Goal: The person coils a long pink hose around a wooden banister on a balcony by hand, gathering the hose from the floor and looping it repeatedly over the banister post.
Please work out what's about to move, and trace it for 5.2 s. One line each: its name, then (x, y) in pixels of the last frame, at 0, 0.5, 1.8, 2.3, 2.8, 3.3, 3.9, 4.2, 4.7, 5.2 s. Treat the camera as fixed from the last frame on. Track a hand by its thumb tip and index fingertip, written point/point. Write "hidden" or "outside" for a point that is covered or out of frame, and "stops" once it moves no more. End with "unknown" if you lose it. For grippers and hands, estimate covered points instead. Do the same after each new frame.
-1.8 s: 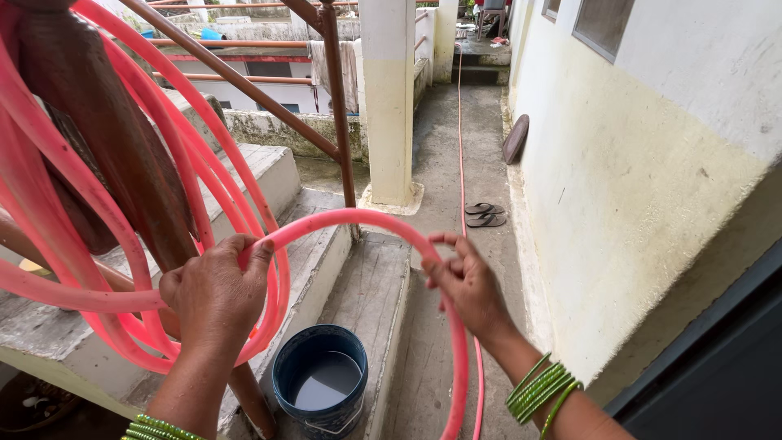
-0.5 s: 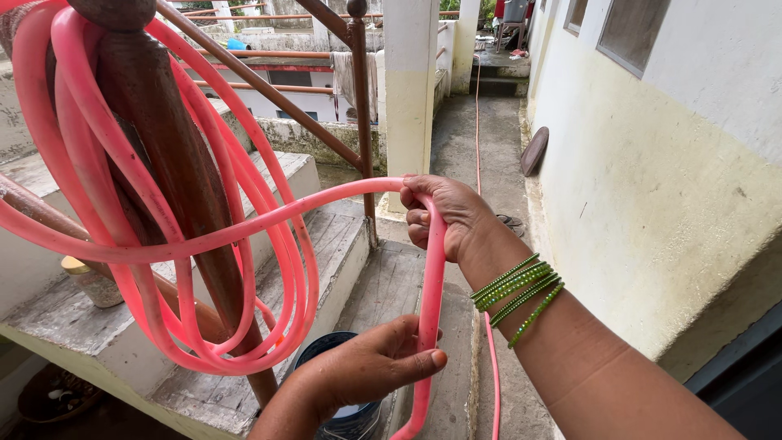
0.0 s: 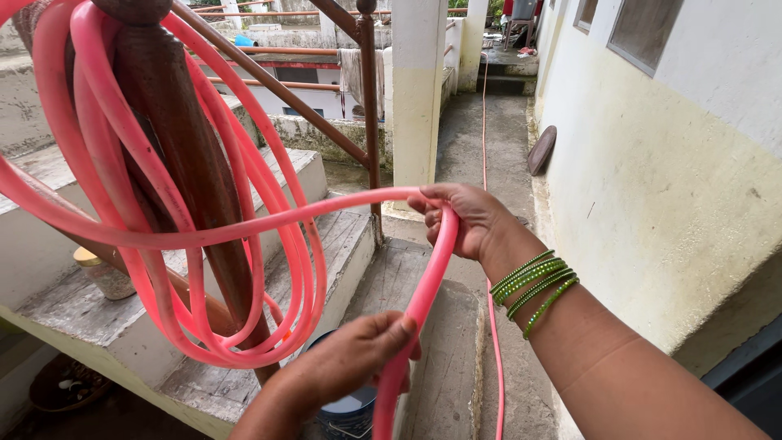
long pink hose: (293, 215) (214, 275) (269, 341) (294, 257) (272, 220) (248, 224) (140, 148) (86, 60) (87, 152) (134, 142)
left hand: (410, 320)/(416, 353) (335, 196)/(355, 251) (366, 330)/(354, 313) (286, 292)/(301, 299) (252, 212)/(266, 248) (314, 301)/(309, 300) (120, 196)/(171, 216) (30, 83)/(112, 127) outside outside
right hand: (426, 186)/(416, 196) (380, 192)/(357, 203) (368, 160)/(360, 188) (388, 176)/(385, 202) (281, 233)/(271, 193) (248, 165)/(245, 147) (240, 95)/(252, 80) (198, 38)/(206, 11) outside outside

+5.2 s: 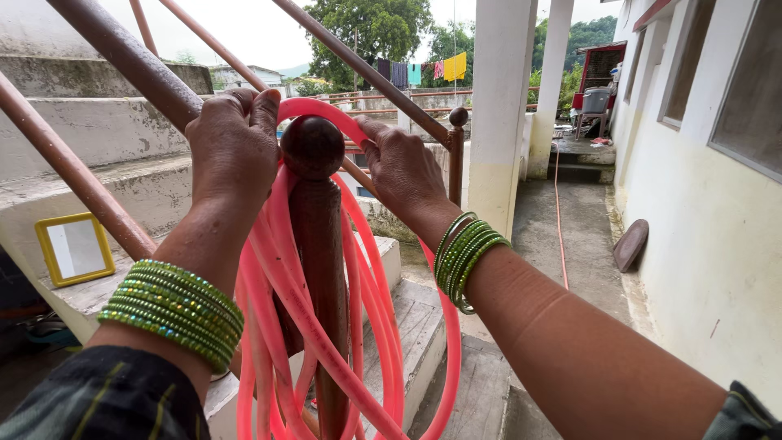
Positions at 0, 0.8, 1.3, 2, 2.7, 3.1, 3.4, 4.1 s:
long pink hose: (287, 287) (342, 319) (362, 371) (381, 380) (363, 362) (366, 391) (373, 405) outside
left hand: (275, 89)/(276, 108) (313, 200)/(267, 184) (345, 301)/(306, 303) (362, 317)/(326, 313) outside outside outside outside
right hand: (362, 139)/(357, 120) (363, 216)/(362, 180) (377, 292)/(392, 264) outside outside outside outside outside

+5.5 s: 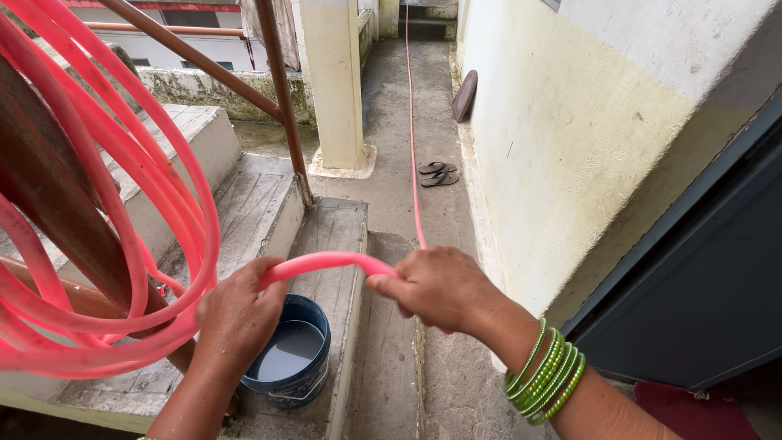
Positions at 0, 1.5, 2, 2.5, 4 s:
long pink hose: (208, 263) (194, 241) (204, 272) (206, 287) (116, 208)
left hand: (274, 279)/(279, 264) (279, 248)/(268, 231) (295, 282)/(290, 269) (333, 296)/(346, 287) outside
right hand: (374, 281)/(404, 310) (399, 296)/(436, 338) (392, 187)/(405, 260) (386, 145)/(367, 181) (232, 133)/(239, 228)

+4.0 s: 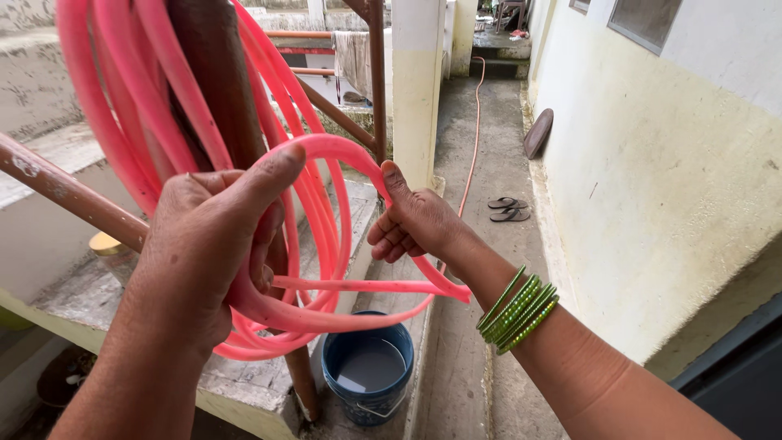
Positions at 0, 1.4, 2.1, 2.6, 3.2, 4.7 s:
long pink hose: (320, 214) (275, 73) (252, 86) (199, 57) (203, 137) (250, 160)
left hand: (285, 144)/(265, 230) outside/(223, 42) (299, 140)/(319, 169) outside/(160, 44) outside (191, 48)/(140, 55)
right hand: (394, 161)/(377, 240) (247, 13)/outside outside outside outside (303, 194)/(311, 211)

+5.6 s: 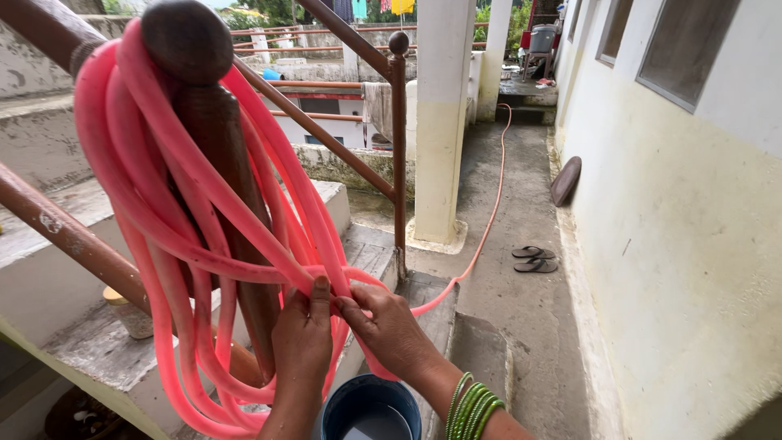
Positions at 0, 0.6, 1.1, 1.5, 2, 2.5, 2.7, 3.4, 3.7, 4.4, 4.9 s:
long pink hose: (281, 259) (271, 261) (292, 245) (292, 251) (307, 245) (321, 231) (320, 218) (319, 226) (324, 246) (333, 272) (315, 307)
left hand: (322, 277)/(329, 283) (305, 286)/(333, 327) (320, 276)/(344, 295) (321, 296)/(311, 271) (337, 292)/(335, 274) (342, 331)/(320, 276) (328, 369)/(309, 341) outside outside/(275, 439) outside (324, 406)/(290, 438)
right hand: (338, 299)/(339, 303) (377, 323)/(389, 314) (386, 322)/(387, 357) (346, 358)/(366, 326) (369, 350)/(368, 346) (401, 340)/(390, 337) (398, 320)/(395, 314) (365, 318)/(376, 310) (355, 334)/(374, 336) (381, 358)/(393, 376) (363, 415)/outside

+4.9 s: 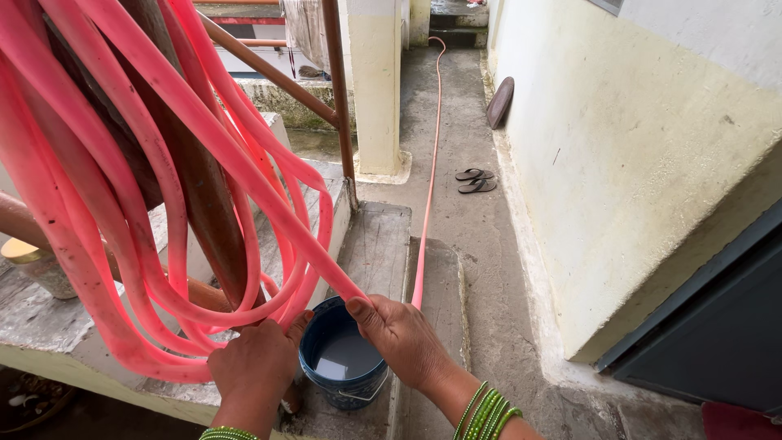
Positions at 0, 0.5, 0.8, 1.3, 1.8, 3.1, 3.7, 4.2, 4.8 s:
long pink hose: (281, 218) (290, 216) (298, 222) (300, 225) (300, 227) (314, 250) (311, 261) (310, 315) (321, 315)
left hand: (306, 313)/(275, 350) (299, 337)/(266, 358) (318, 325)/(281, 307) (358, 270)/(336, 276) (359, 255)/(379, 289) (534, 321)/(488, 359) (552, 288)/(505, 321) (459, 272)/(435, 289) (398, 267)/(399, 278)
right hand: (355, 299)/(374, 338) (361, 288)/(368, 317) (365, 291)/(372, 314) (364, 293)/(380, 309) (390, 319)/(394, 310) (487, 353)/(516, 382) (494, 331)/(491, 308) (517, 298)/(529, 306) (503, 252)/(514, 281)

